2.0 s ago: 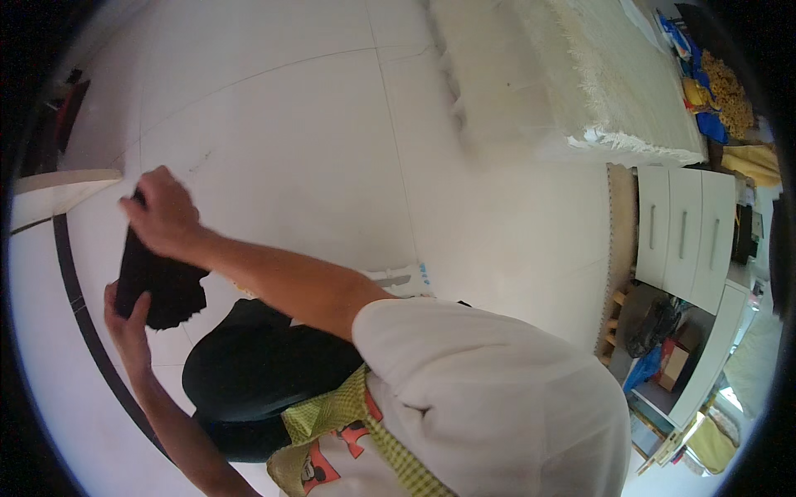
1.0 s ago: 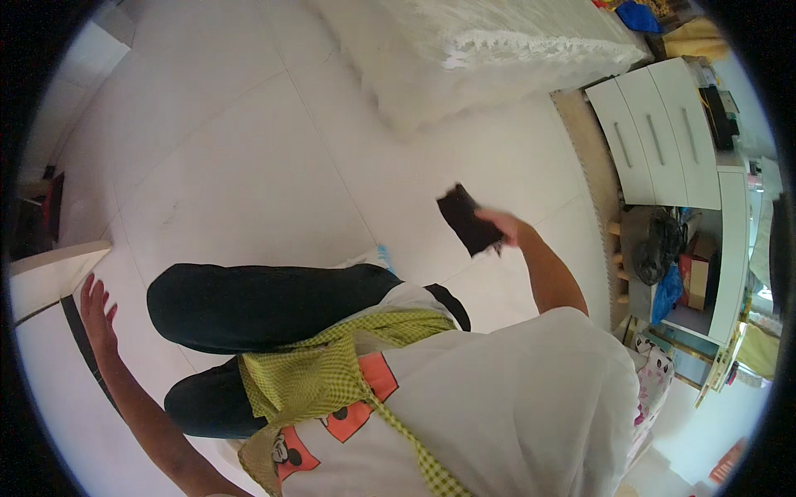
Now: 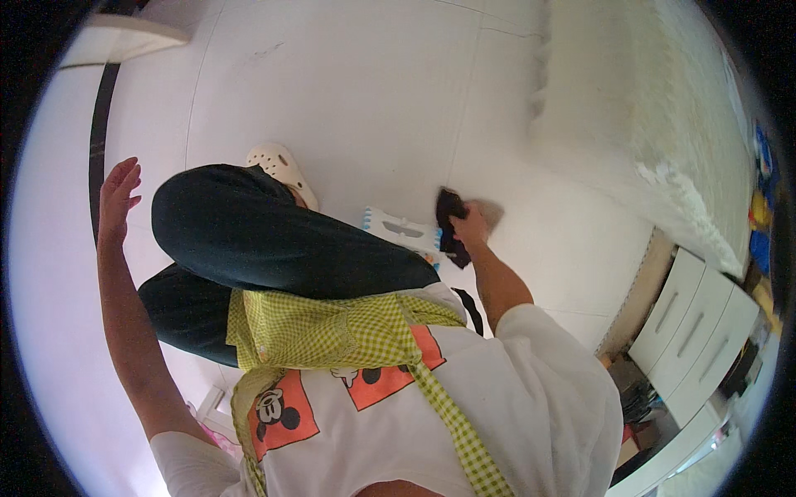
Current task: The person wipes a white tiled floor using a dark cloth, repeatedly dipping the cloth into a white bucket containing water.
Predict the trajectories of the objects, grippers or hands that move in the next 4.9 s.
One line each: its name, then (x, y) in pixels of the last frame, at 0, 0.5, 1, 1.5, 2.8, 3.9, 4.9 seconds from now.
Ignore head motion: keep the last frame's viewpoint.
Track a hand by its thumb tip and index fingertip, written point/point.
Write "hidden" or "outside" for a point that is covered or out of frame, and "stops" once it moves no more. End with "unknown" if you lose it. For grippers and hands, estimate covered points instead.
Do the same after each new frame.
dark brown and tan cleaning cloth: (463, 224) (357, 138) (422, 153) (364, 92) (414, 114) (518, 228) (610, 242)
left hand: (135, 166)/(135, 159) (147, 231)/(146, 221) (160, 235)/(160, 222) (167, 214)/(168, 208) (177, 207)/(179, 198) outside (659, 147)/(707, 149)
right hand: (451, 221)/(463, 209) (343, 141)/(351, 126) (419, 158)/(419, 143) (352, 99)/(363, 76) (401, 128)/(403, 100) (505, 218)/(528, 218) (603, 206)/(616, 211)

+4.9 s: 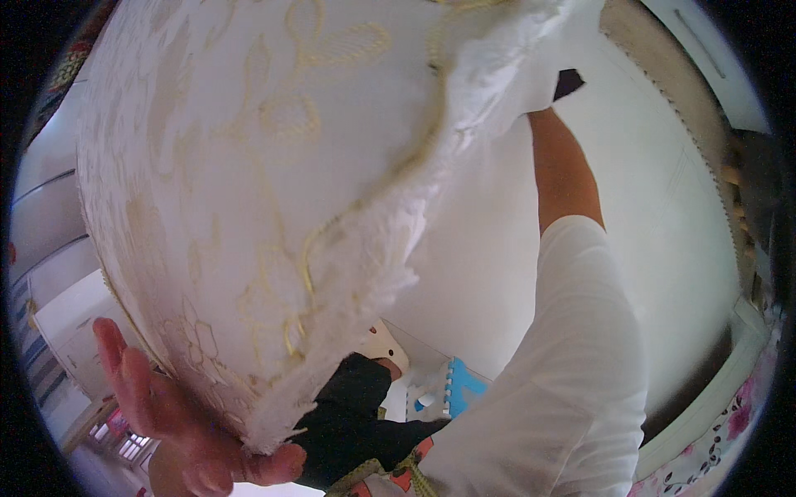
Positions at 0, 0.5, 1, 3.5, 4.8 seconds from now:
dark brown and tan cleaning cloth: (567, 83) (435, 245) (562, 171) (445, 194) (412, 279)
left hand: (263, 440)/(177, 430) (274, 410)/(203, 387) (263, 380)/(201, 345) (270, 390)/(214, 397) (260, 486)/(236, 491)
right hand: (516, 76)/(526, 57) (413, 276)/(407, 248) (563, 165)/(568, 154) (441, 204)/(438, 188) (407, 277)/(417, 249)

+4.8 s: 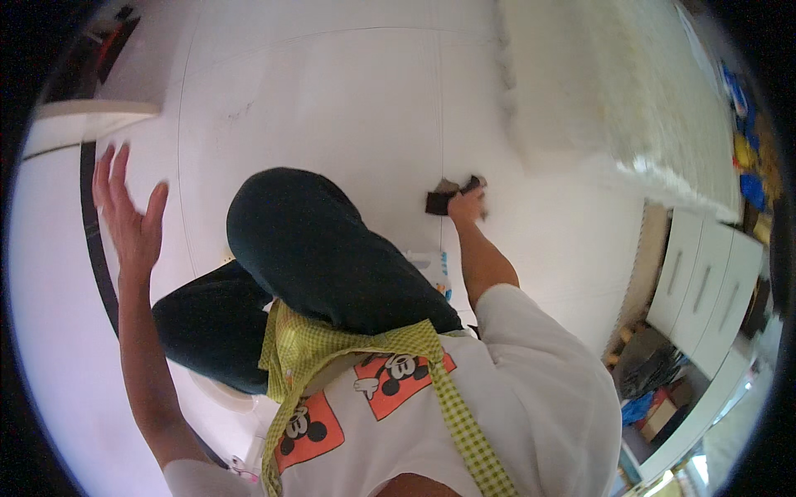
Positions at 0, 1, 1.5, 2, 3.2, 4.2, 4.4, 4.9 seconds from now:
dark brown and tan cleaning cloth: (454, 199) (480, 256) (316, 135) (505, 186) (338, 132) (310, 103) (328, 114) (306, 128)
left hand: (160, 182)/(128, 146) (120, 272)/(105, 255) (113, 282)/(103, 266) (120, 273)/(116, 261) (123, 292)/(117, 285) (136, 298)/(133, 287) (146, 317)/(135, 305) (145, 300)/(132, 289)
right hand: (456, 193)/(481, 189) (479, 244)/(485, 234) (317, 126)/(323, 115) (493, 189)/(495, 174) (346, 161)/(327, 156) (311, 118)/(301, 107) (334, 131)/(326, 120) (310, 143)/(308, 136)

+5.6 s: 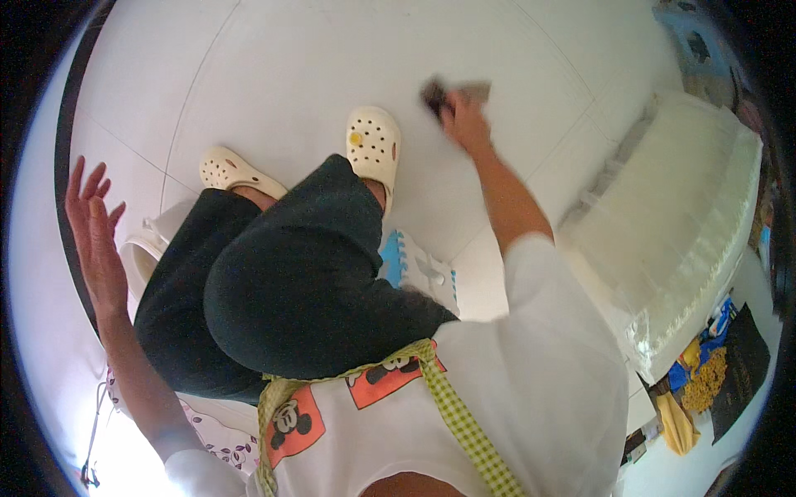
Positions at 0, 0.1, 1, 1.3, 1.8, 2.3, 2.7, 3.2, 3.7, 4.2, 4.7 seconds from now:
dark brown and tan cleaning cloth: (454, 102) (472, 66) (459, 101) (462, 252) (440, 95) (464, 204) (461, 185) (449, 122) (443, 28) (441, 64) (371, 9)
right hand: (447, 121)/(451, 107) (465, 85)/(473, 73) (458, 123)/(457, 109) (456, 265)/(454, 256) (431, 92)/(441, 84) (453, 218)/(453, 207) (456, 183)/(459, 173) (442, 137)/(437, 129) (446, 42)/(440, 37) (446, 74)/(443, 69) outside

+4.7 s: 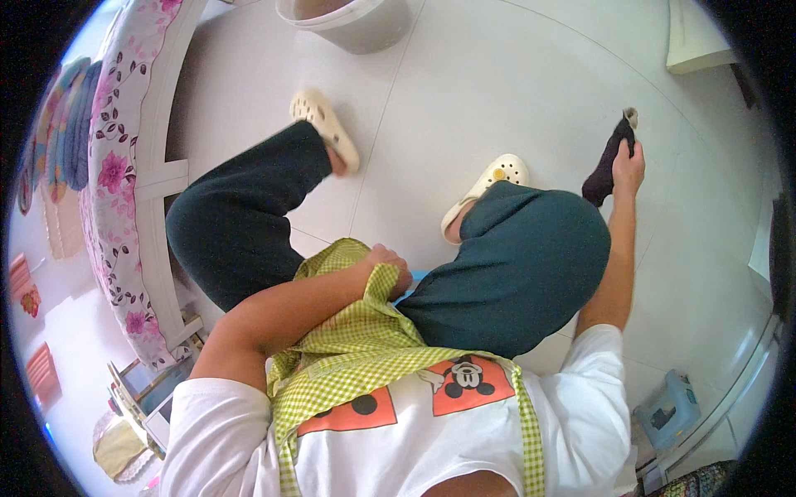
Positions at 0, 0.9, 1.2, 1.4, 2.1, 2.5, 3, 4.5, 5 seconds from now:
dark brown and tan cleaning cloth: (612, 159) (440, 251) (359, 197) (398, 101) (357, 156) (494, 51) (413, 117) (473, 190) (541, 98)
left hand: (388, 290)/(387, 284) (308, 314)/(308, 301) (313, 318)/(312, 304) (316, 320)/(318, 304) (318, 313)/(332, 291) (320, 302)/(335, 275) (319, 315)/(346, 293) (229, 283)/(217, 235) (229, 238)/(224, 216)
right hand: (619, 138)/(629, 139) (434, 274)/(421, 277) (357, 207)/(343, 199) (391, 107)/(388, 94) (345, 178)/(333, 174) (473, 56)/(472, 42) (411, 122)/(396, 115) (478, 195)/(484, 192) (535, 90)/(528, 76)

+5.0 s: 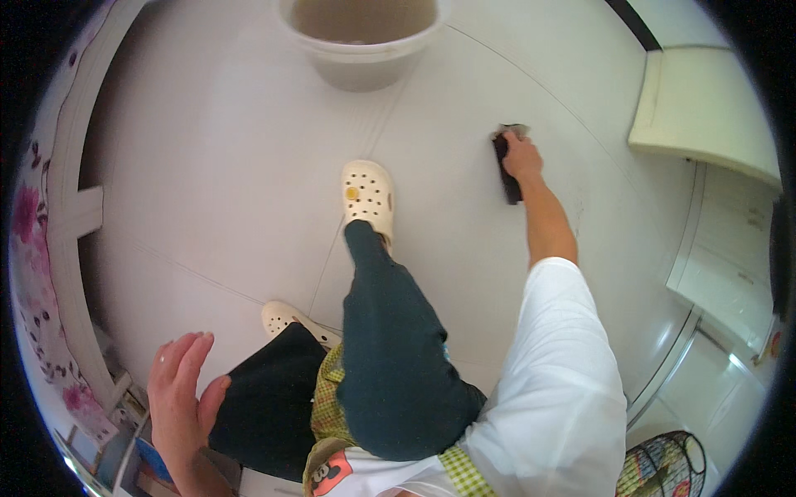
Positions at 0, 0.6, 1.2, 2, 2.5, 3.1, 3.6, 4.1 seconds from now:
dark brown and tan cleaning cloth: (510, 162) (150, 291) (334, 425) (248, 334) (310, 485) (376, 410) (410, 409) (373, 447)
left hand: (219, 379)/(199, 346) (169, 304)/(189, 263) (326, 422)/(330, 414) (243, 326)/(237, 318) (301, 496)/(303, 483) (363, 410)/(384, 412) (397, 420)/(420, 414) (360, 451)/(378, 451)
right hand: (505, 153)/(500, 137) (166, 298)/(156, 302) (217, 288)/(207, 291) (225, 233)/(222, 225) (192, 296)/(189, 293) (212, 311)/(213, 305) (216, 343)/(216, 339) (219, 341)/(219, 337)

